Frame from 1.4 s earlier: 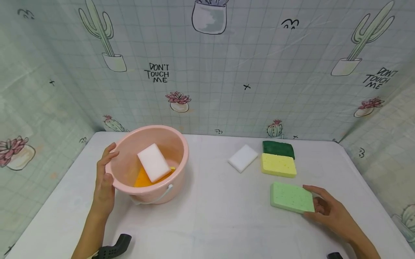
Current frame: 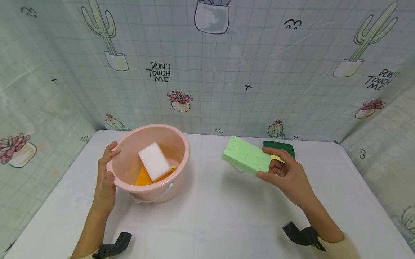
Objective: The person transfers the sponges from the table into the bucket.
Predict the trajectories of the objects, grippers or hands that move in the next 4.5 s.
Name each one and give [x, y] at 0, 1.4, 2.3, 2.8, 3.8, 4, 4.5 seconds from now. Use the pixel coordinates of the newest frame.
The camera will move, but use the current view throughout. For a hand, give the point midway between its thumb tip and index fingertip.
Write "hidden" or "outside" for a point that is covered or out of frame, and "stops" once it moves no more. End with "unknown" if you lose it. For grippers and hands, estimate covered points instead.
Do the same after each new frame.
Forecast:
light green sponge: [246, 156] [184, 136] [167, 137] [162, 140] [154, 152] [150, 158] [142, 162]
right hand: [260, 162] [195, 140] [174, 139] [166, 141] [160, 151] [156, 156] [150, 160]

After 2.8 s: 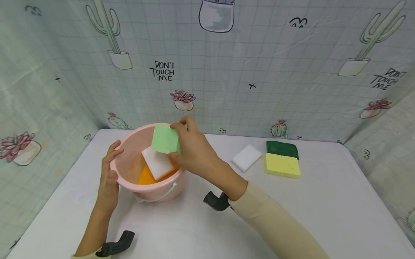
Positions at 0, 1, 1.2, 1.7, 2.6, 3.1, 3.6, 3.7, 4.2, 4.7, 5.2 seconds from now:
light green sponge: [166, 140] [157, 151] [154, 157] [146, 161] [150, 169] stops
right hand: [170, 141] [164, 150] [160, 155] [153, 159] [153, 161] [153, 153] [173, 148] [178, 148] [203, 153] [226, 161] [236, 163]

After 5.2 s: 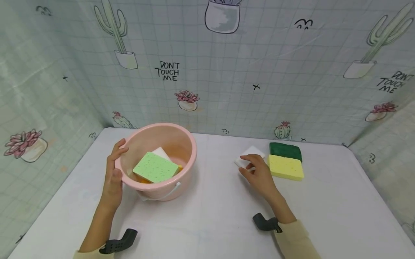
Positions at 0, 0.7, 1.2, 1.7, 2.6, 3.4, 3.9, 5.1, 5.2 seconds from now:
white sponge: [249, 156] [249, 156] [248, 158] [242, 162] [231, 169] [232, 164] [235, 159] [201, 130] [197, 130]
right hand: [239, 164] [248, 166] [254, 161] [250, 164] [242, 171] [242, 168] [246, 159] [215, 129] [209, 128]

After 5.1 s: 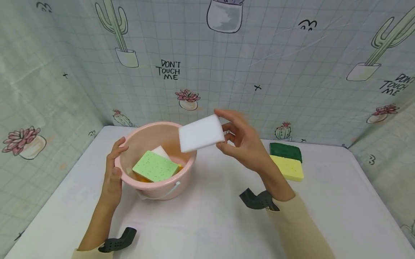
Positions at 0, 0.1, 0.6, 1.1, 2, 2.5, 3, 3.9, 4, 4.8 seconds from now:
white sponge: [202, 133] [197, 132] [184, 137] [180, 140] [177, 143] [175, 145] [169, 147] stops
right hand: [215, 130] [210, 129] [190, 131] [184, 133] [177, 137] [175, 139] [175, 139] [216, 140] [223, 143] [260, 165]

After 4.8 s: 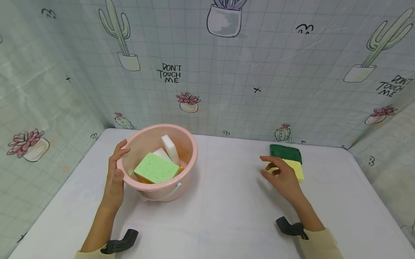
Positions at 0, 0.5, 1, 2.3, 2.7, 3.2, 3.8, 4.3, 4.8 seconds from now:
yellow sponge: [292, 168] [292, 168] [292, 168] [285, 170] [284, 170] [284, 168] [277, 164] [264, 164] [247, 152]
right hand: [260, 166] [278, 164] [298, 166] [294, 174] [294, 175] [293, 174] [287, 171] [276, 167] [257, 156]

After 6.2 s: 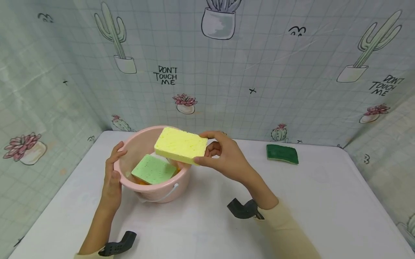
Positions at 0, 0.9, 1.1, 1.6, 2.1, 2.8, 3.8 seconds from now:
yellow sponge: [181, 146] [151, 155] [149, 157] [145, 160] [147, 163] [150, 169] [150, 169]
right hand: [196, 150] [162, 156] [156, 156] [153, 161] [157, 156] [158, 157] [222, 150]

